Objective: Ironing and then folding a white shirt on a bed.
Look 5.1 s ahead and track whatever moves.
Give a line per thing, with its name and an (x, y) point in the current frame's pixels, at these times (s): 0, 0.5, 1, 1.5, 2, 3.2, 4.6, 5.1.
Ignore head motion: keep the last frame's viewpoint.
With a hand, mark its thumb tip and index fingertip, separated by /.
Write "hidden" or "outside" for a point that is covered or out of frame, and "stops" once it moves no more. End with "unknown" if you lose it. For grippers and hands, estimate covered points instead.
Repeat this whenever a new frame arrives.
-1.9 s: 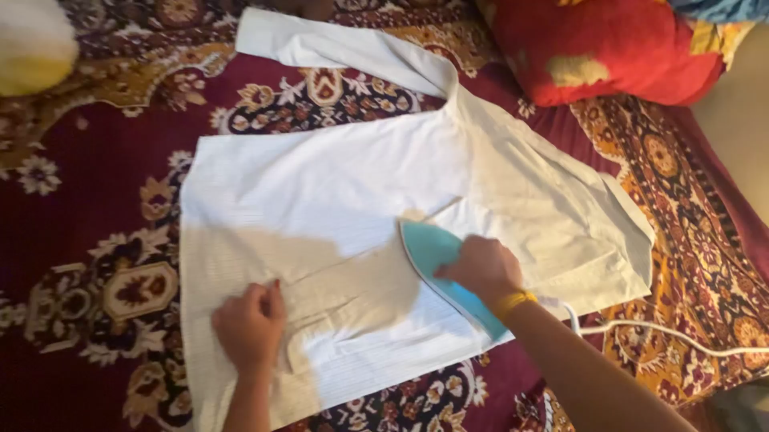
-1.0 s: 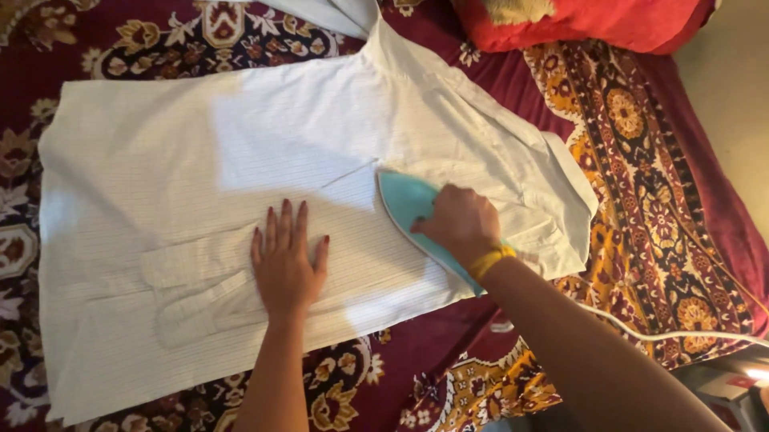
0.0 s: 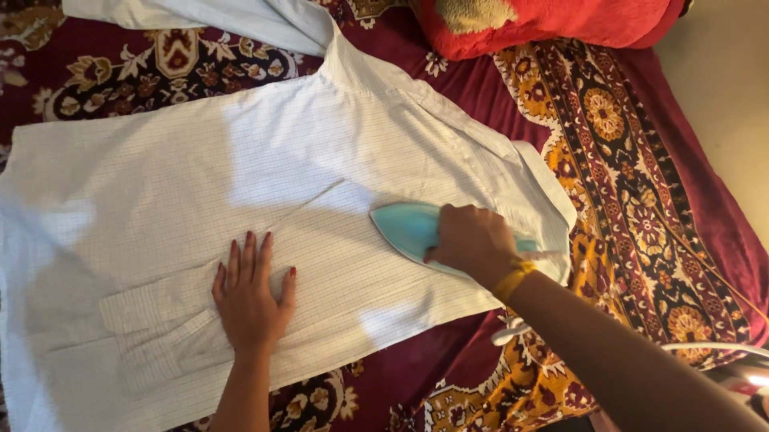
turquoise clothes iron: (442, 240) (466, 230) (490, 241) (360, 206) (341, 261) (190, 285) (372, 267) (520, 258)
left hand: (292, 269)/(267, 236) (292, 274)/(269, 239) (286, 272)/(261, 239) (282, 273)/(259, 237) (182, 318)/(158, 278) (142, 323)/(139, 285) (137, 331)/(129, 294) (339, 266)/(309, 227)
right hand: (423, 261)/(451, 233) (448, 244)/(475, 212) (465, 260)/(490, 223) (344, 225)/(371, 198) (346, 290)/(351, 250) (212, 315)/(228, 274) (361, 272)/(398, 249) (498, 261)/(536, 245)

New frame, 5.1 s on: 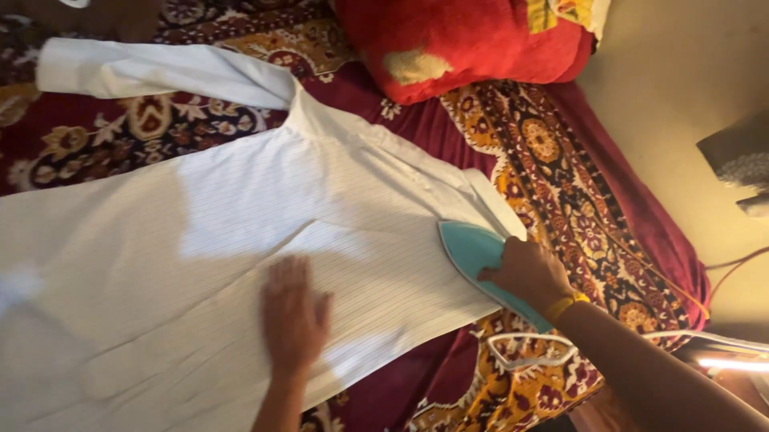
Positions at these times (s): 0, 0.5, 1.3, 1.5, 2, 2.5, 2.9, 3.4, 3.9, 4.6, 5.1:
turquoise clothes iron: (496, 270) (544, 208) (570, 171) (577, 169) (565, 166) (561, 164) (550, 161) (544, 151) stops
white long-sleeved shirt: (246, 270) (246, 270) (246, 270) (246, 270) (246, 270) (246, 270) (246, 270) (246, 270) (246, 270) (269, 232) (276, 262)
left hand: (331, 294)/(301, 259) (389, 277)/(360, 236) (375, 269)/(354, 230) (346, 259)/(334, 228) (273, 235)/(251, 202) (291, 242)/(266, 200) (285, 246)/(261, 207) (285, 241)/(258, 201) (188, 198)/(177, 170) (120, 194)/(91, 180) (55, 276)/(63, 256)
right hand: (477, 275)/(510, 258) (531, 219)/(560, 210) (549, 197)/(569, 191) (558, 200)/(578, 192) (559, 190)/(577, 193) (550, 188)/(561, 188) (534, 188)/(548, 194) (482, 197)/(534, 194) (323, 127)/(309, 100) (312, 103)/(341, 95) (331, 120)/(342, 117)

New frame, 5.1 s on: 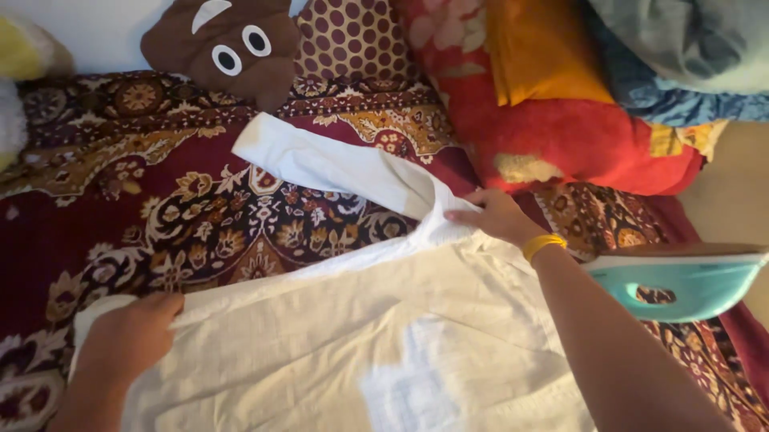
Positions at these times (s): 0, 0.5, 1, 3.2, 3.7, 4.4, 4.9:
white long-sleeved shirt: (354, 336) (335, 377) (333, 374) (337, 385) (336, 382) (359, 379) (357, 385)
left hand: (166, 326)/(175, 305) outside/(168, 425) outside/(163, 428) unknown
right hand: (452, 216)/(457, 211) (483, 356)/(474, 342) (523, 262)/(513, 276) (547, 272)/(565, 268) (550, 259)/(557, 274) (583, 263)/(589, 271) (566, 259)/(578, 280)

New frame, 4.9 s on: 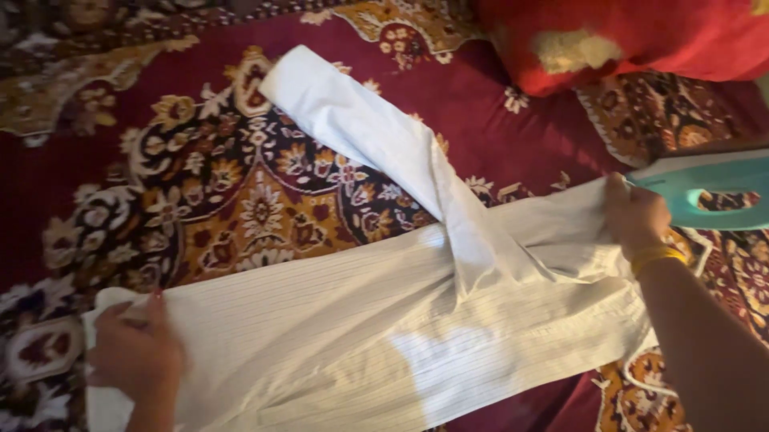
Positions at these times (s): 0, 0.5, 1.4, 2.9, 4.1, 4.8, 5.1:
white long-sleeved shirt: (379, 318) (379, 332) (386, 330) (375, 320) (386, 319) stops
left hand: (153, 306)/(121, 323) (137, 314)/(96, 340) (126, 304)/(111, 315) (86, 275)/(74, 275) (453, 203)/(444, 232) (458, 166)/(454, 183) (496, 190)/(471, 189)
right hand: (610, 177)/(622, 199) (595, 191)/(604, 213) (602, 194)/(596, 213) (617, 171)/(613, 178) (544, 280)/(546, 249) (577, 264)/(563, 251) (548, 280)/(541, 249)

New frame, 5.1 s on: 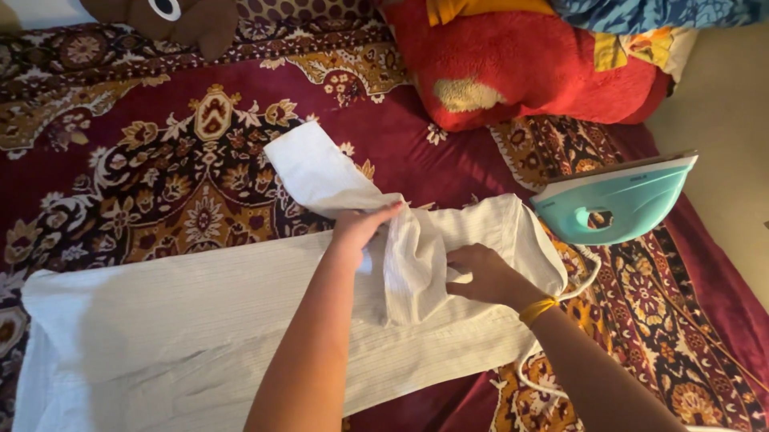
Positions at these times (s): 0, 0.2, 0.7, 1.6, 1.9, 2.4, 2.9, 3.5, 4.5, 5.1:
left hand: (395, 205)/(382, 206) (380, 212)/(376, 192) (275, 252)/(223, 212) (124, 342)/(104, 314) (96, 340)/(97, 324) (132, 345)/(100, 310) (409, 403)/(398, 345) (426, 359)/(427, 321) (349, 271)/(338, 232) (364, 265)/(343, 226)
right hand: (445, 286)/(442, 259) (450, 269)/(449, 258) (462, 255)/(454, 250) (456, 243)/(463, 235) (402, 325)/(413, 286) (397, 353)/(376, 330) (502, 250)/(512, 233) (494, 215)/(502, 223) (509, 200)/(513, 189) (510, 200)/(528, 177)

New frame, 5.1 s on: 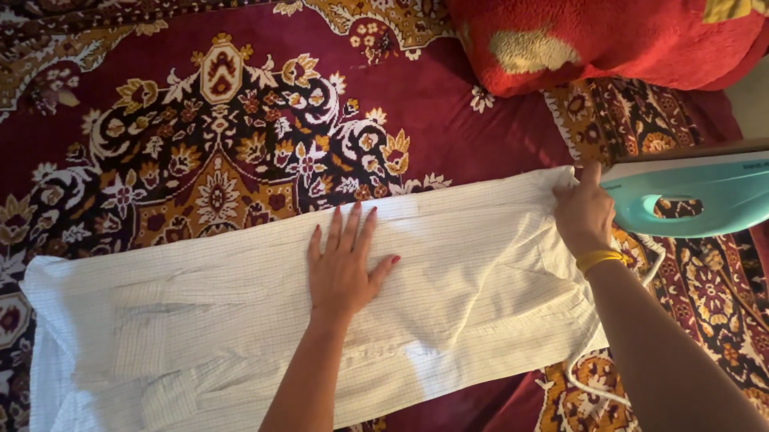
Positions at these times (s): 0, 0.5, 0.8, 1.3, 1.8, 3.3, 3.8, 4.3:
turquoise clothes iron: (687, 192) (687, 192) (694, 187) (616, 227) (420, 293) (319, 323) (240, 338) (423, 324)
left hand: (394, 256)/(372, 212) (427, 277)/(432, 247) (504, 292)/(489, 224) (421, 283)/(410, 252) (277, 336)/(236, 303) (153, 369)/(128, 334) (122, 372)/(95, 338) (132, 373)/(123, 331)
right hand: (560, 188)/(584, 163) (656, 188)/(701, 187) (669, 208)/(738, 199) (596, 259)/(633, 204) (393, 301)/(424, 268) (306, 375)/(320, 322) (224, 381)/(248, 327) (393, 336)/(433, 300)

